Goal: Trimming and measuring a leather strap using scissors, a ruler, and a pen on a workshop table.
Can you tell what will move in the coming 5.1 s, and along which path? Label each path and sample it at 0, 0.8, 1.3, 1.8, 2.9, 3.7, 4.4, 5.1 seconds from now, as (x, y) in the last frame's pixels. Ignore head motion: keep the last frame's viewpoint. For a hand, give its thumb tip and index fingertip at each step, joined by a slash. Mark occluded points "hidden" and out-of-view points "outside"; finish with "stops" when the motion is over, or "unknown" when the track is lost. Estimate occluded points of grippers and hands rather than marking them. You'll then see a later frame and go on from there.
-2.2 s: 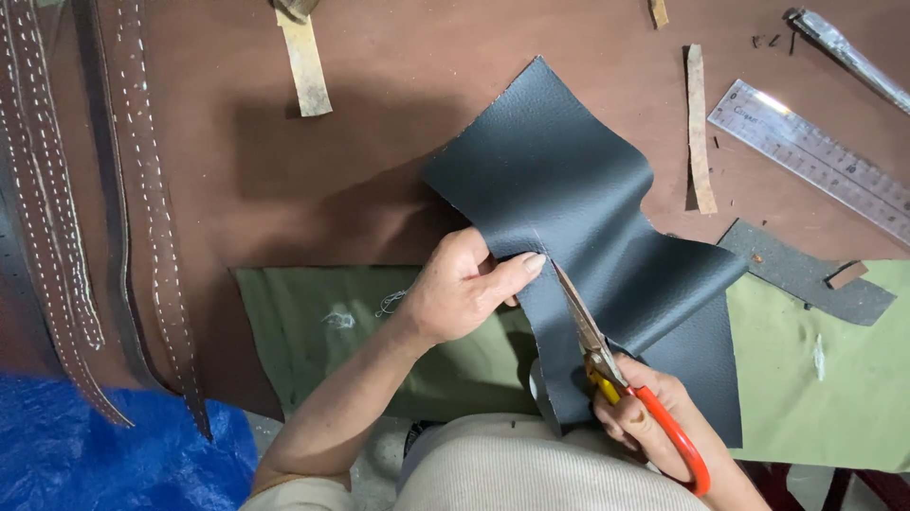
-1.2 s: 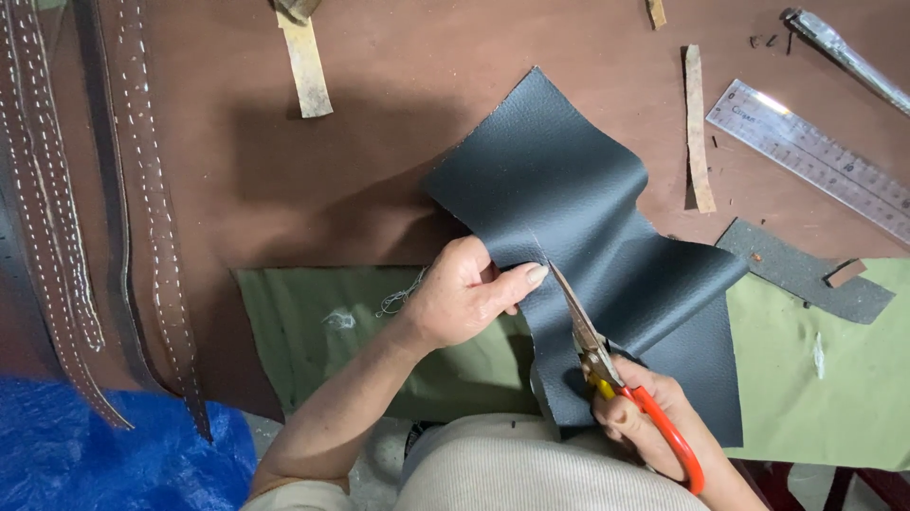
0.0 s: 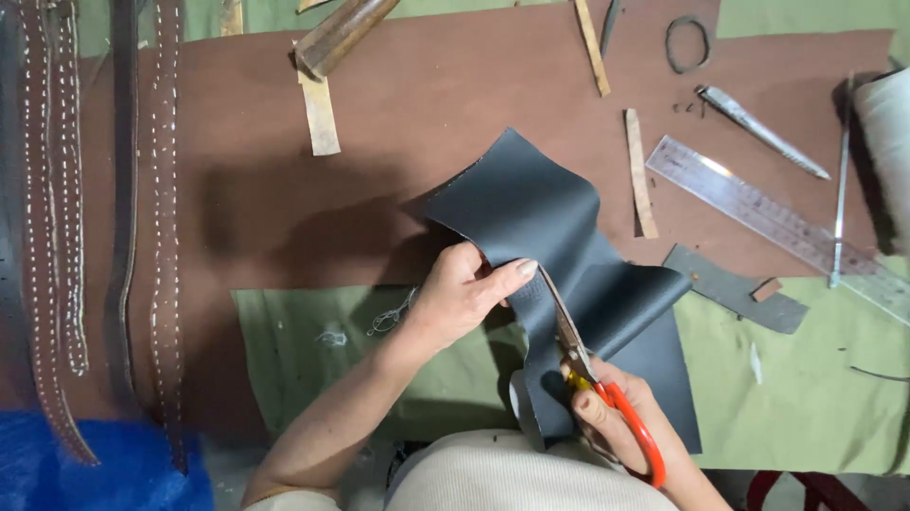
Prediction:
red and yellow handled scissors: (586, 369) (597, 330) (574, 336) (572, 335) (569, 344) stops
wide black leather piece: (583, 270) (600, 237) (578, 233) (572, 235) (577, 242) (577, 240) stops
narrow black leather strip: (540, 355) (538, 340) (516, 328) stops
left hand: (533, 264)/(493, 287) (547, 206)/(544, 203) (516, 235)/(508, 230) (512, 238)/(503, 235) (527, 259)/(515, 258) (525, 248)/(509, 260) (509, 247)/(483, 263) (512, 249)/(471, 258)
right hand: (579, 395)/(560, 388) (588, 350)/(601, 372) (579, 359)/(551, 349) (567, 363)/(548, 348) (567, 370)/(541, 355) (566, 376)/(549, 371) (572, 377)/(538, 354) (563, 378)/(545, 360)

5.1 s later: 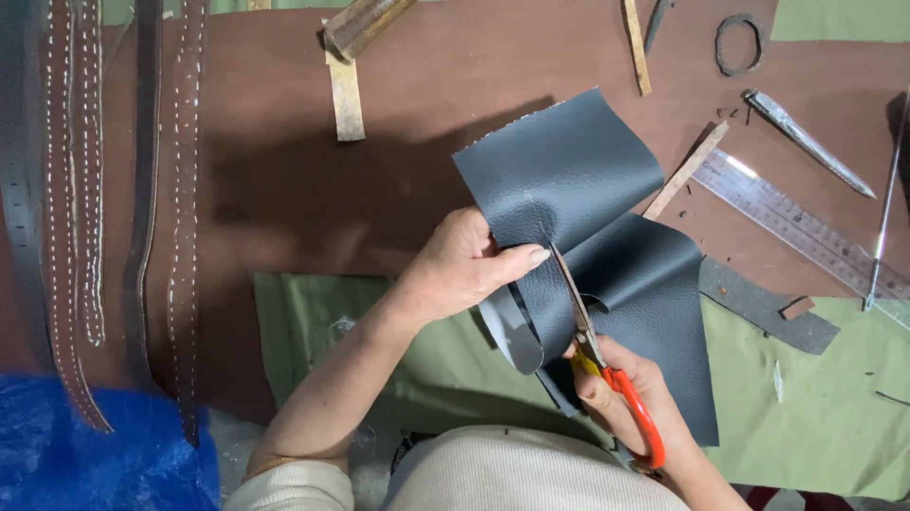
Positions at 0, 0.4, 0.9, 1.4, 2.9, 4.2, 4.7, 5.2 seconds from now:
wide black leather piece: (609, 241) (610, 244) (610, 242) (610, 243) (619, 255) (620, 264) stops
left hand: (543, 249)/(502, 257) (552, 261)/(542, 266) (552, 261)/(509, 266) (556, 270)/(544, 276) (550, 262)/(533, 266) (541, 247)/(549, 195) (542, 266)/(561, 203) (544, 243)/(541, 228)
right hand: (583, 382)/(564, 361) (590, 377)/(590, 390) (599, 379)/(578, 379) (582, 380)/(585, 390) (587, 379)/(576, 379) (585, 377)/(562, 368) (585, 371)/(567, 373) (578, 372)/(578, 382)

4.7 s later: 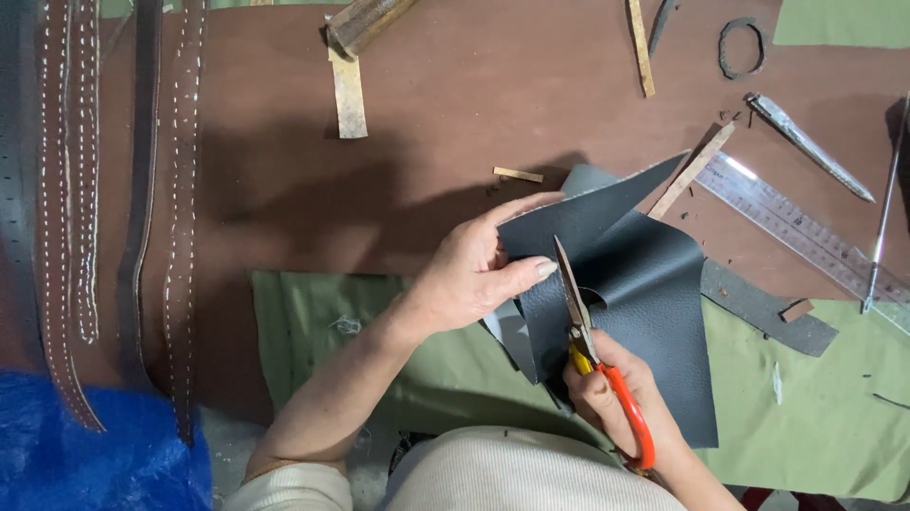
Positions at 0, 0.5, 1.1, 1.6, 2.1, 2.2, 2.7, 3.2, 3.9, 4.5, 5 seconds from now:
red and yellow handled scissors: (586, 348) (588, 345) (589, 341) (594, 338) (589, 336) (593, 336) (590, 332) (600, 329) outside outside outside
wide black leather piece: (626, 270) (625, 268) (626, 268) (627, 268) (625, 267) (627, 266) (628, 268) (629, 262) (600, 248) (600, 248) (613, 245)
narrow black leather strip: (543, 343) (545, 342) (545, 341) (550, 344) (548, 343) (549, 343) (547, 344) (551, 345) (510, 320) (468, 323) (466, 315)
left hand: (547, 265)/(567, 203) (549, 243)/(546, 228) (550, 247)/(526, 259) (556, 252)/(526, 269) (554, 254)/(539, 267) (559, 262)/(538, 275) (558, 264)/(544, 274) (568, 270)/(562, 281) (466, 219)/(475, 202) (432, 186)/(416, 190) (416, 188)/(420, 185)
right hand: (588, 371)/(569, 373) (580, 372)/(580, 383) (584, 371)/(575, 378) (597, 366)/(577, 373) (586, 371)/(575, 374) (601, 364)/(573, 364) (593, 364)/(574, 369) (600, 359)/(591, 375) (874, 343)/(882, 359) (716, 387)/(773, 364) (713, 388)/(726, 374)

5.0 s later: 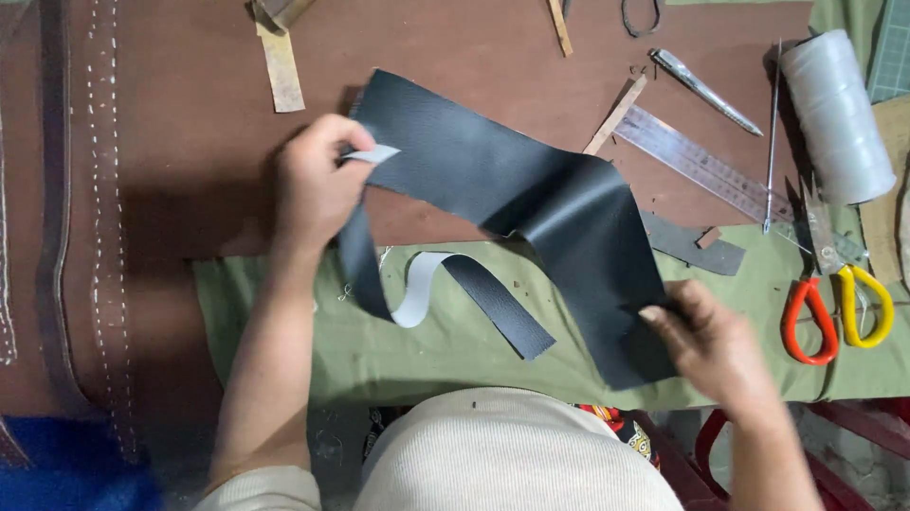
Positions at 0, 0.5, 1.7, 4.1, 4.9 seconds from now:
wide black leather piece: (547, 192) (487, 183) stops
narrow black leather strip: (419, 277) (399, 261) (370, 301) (538, 273) (538, 273)
clear plastic ruler: (732, 182) (732, 182) (732, 182) (732, 182) (706, 175)
left hand: (357, 156)/(360, 150) (258, 159)/(240, 154) (104, 256)/(96, 278) (146, 266)/(140, 261) (377, 254)/(380, 246)
right hand: (651, 320)/(660, 306) (667, 232)/(689, 189) (620, 349)/(615, 337) (709, 302)/(713, 274) (721, 207)/(742, 175)

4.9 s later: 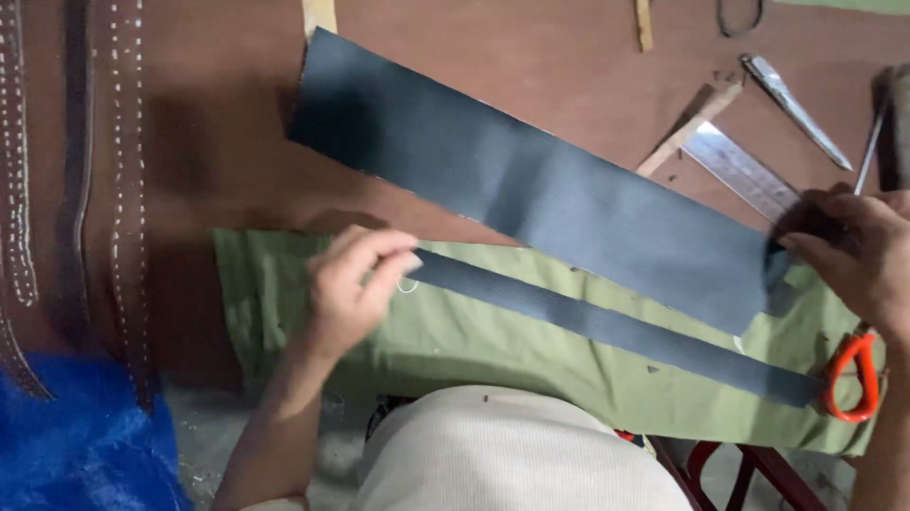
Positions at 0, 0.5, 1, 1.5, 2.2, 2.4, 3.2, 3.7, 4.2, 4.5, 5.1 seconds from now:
wide black leather piece: (533, 185) (533, 185) (533, 185) (533, 185) (528, 196) (525, 195) (553, 207) stops
clear plastic ruler: (782, 206) (776, 232) (769, 264) (760, 307) (816, 242) (806, 239) (875, 231) (466, 297) (412, 221) (405, 219) (371, 214)
long tan leather scrap: (690, 129) (690, 129) (690, 129) (698, 88) outside outside outside outside hidden hidden hidden

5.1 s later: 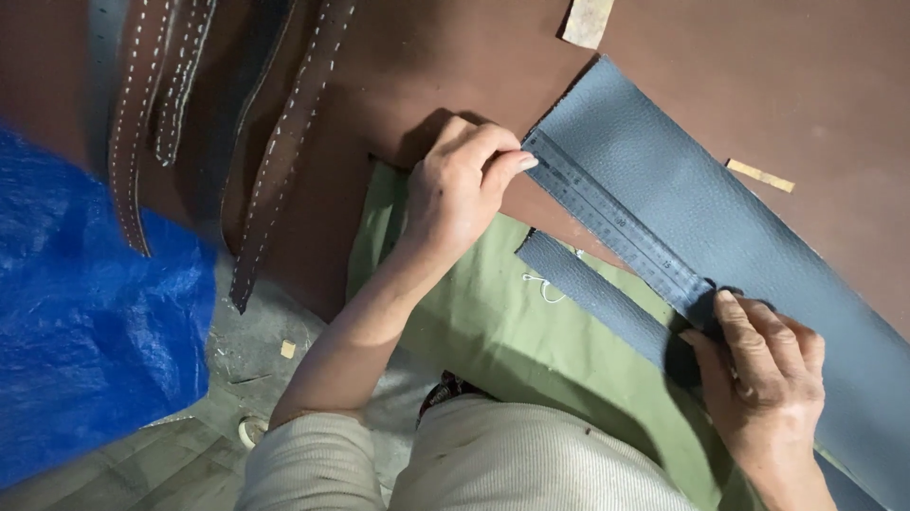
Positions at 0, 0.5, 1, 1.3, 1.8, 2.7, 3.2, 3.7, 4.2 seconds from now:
clear plastic ruler: (640, 238) (644, 239) (639, 240) (637, 233) (632, 229) (649, 241) (648, 245) (666, 269) (668, 264)
silver pen: outside outside outside outside outside outside outside outside (884, 304)
left hand: (526, 152)/(512, 158) (527, 151)/(511, 160) (528, 152)/(515, 160) (528, 153)/(516, 158) (532, 154)/(521, 156) (526, 149)/(522, 149) (606, 239)/(639, 230) (580, 261)/(633, 237) (575, 269)/(634, 228)
right hand: (692, 329)/(722, 301) (707, 337)/(742, 301) (702, 335)/(727, 302) (699, 331)/(726, 302) (706, 323)/(723, 302) (753, 349)/(764, 338) (758, 362)/(751, 341) outside (833, 274)/(801, 298)

